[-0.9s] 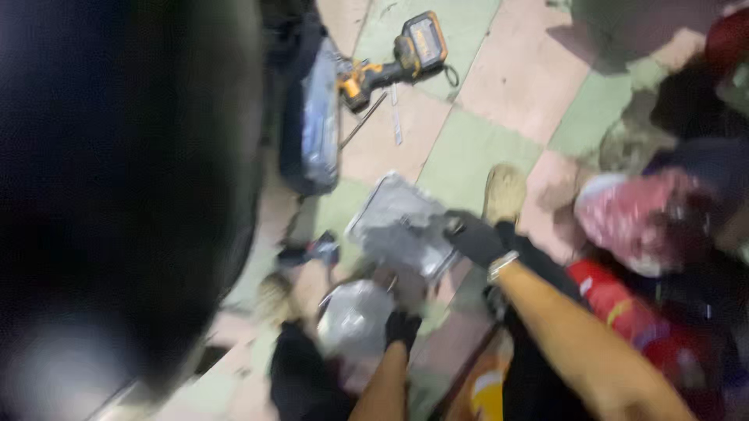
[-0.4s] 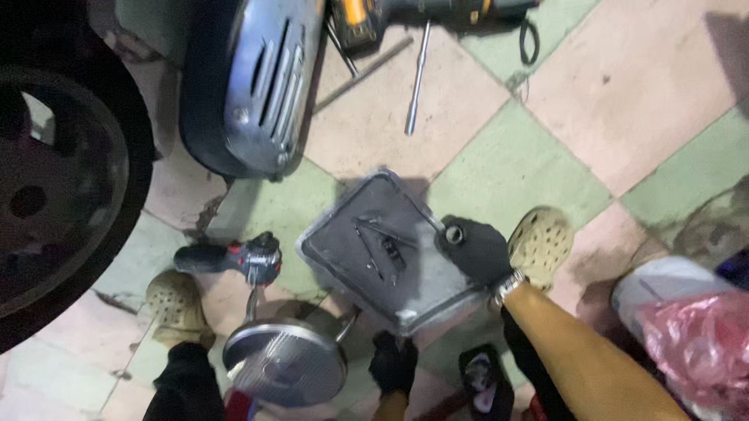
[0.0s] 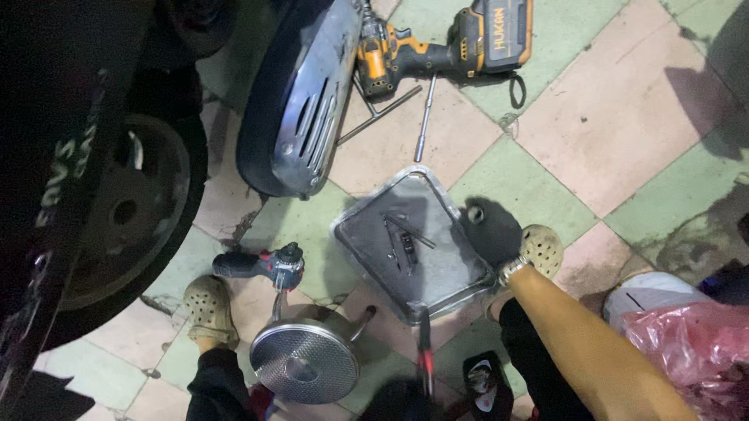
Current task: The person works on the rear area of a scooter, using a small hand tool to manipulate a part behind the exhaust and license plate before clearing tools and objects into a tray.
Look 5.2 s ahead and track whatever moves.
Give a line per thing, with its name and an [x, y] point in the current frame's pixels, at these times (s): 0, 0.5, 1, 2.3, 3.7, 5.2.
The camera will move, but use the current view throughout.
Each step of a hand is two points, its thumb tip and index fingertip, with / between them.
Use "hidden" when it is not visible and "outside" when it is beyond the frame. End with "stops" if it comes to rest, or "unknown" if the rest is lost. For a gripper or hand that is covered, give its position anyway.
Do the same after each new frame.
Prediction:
rectangular metal tray: [412, 243] [429, 281] [429, 281] [422, 312] [441, 133] [441, 133]
orange and black impact wrench: [435, 53] [435, 53] [435, 53] [409, 108] [595, 237] [595, 237]
small dark blue and red cordless driver: [263, 265] [263, 265] [263, 265] [263, 265] [263, 265] [330, 345]
round metal stool: [304, 363] [304, 363] [304, 363] [304, 363] [346, 385] outside
red-handled pliers: [425, 351] [452, 106] stops
slim chrome socket extension: [426, 117] [434, 130] [448, 279] [459, 141] stops
T-handle socket wrench: [372, 112] [372, 112] [383, 168] [184, 81] stops
short steel socket: [475, 214] [473, 263] [472, 308] hidden hidden hidden
long black impact socket: hidden hidden hidden [325, 65] hidden [548, 153]
left hand: [426, 330]/[409, 311] [401, 238]/[378, 220] [397, 188]/[400, 173] [391, 346]/[382, 349] [301, 386]/[290, 367] [359, 305]/[367, 278]
right hand: [454, 215]/[463, 208] [424, 165]/[433, 174] [462, 317]/[469, 311] [402, 124]/[407, 105] [363, 369]/[374, 353] [395, 265]/[376, 241]

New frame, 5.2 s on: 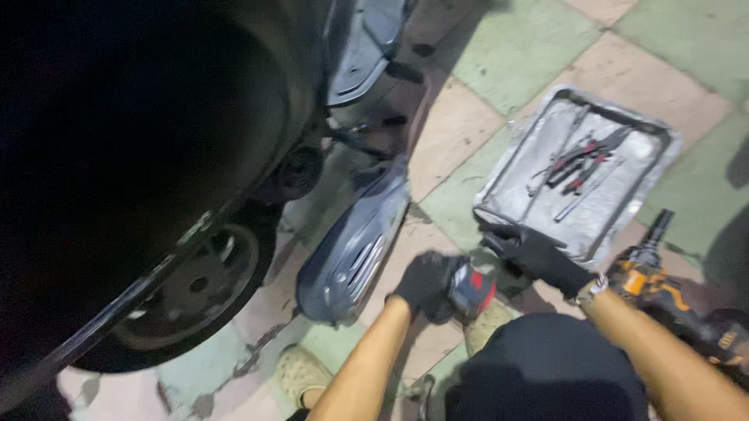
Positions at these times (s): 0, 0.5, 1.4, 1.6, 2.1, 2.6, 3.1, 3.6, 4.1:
orange and black impact wrench: [673, 310] [673, 310] [673, 310] [673, 310] [673, 310] outside [599, 401] [700, 390] [574, 310]
small dark blue and red cordless driver: [466, 290] [520, 170] [450, 98] [459, 100] stops
short steel socket: hidden hidden hidden hidden [510, 272] [527, 289] [546, 308] [569, 331] [427, 230]
red-handled ratchet: hidden hidden [395, 176] [419, 184] [534, 167] [534, 167] [534, 167] [534, 167] hidden
long black impact socket: [660, 226] [660, 226] [660, 226] [660, 226] [660, 226] [654, 342] [583, 290] [652, 278] hidden
left hand: [451, 279]/[464, 260] [404, 155]/[406, 135] [388, 152]/[392, 160] [417, 177]/[423, 181] [517, 236]/[511, 210] [490, 319]/[491, 310] [577, 311]/[585, 299] [586, 337]/[583, 311] [406, 211]/[423, 204]
right hand: [497, 256]/[482, 232] [515, 174]/[510, 179] [441, 110]/[447, 116] [465, 170]/[464, 161] [536, 246]/[522, 234] [599, 393]/[655, 390] [562, 402]/[597, 359] [682, 418]/[671, 381] [524, 335]/[520, 292]

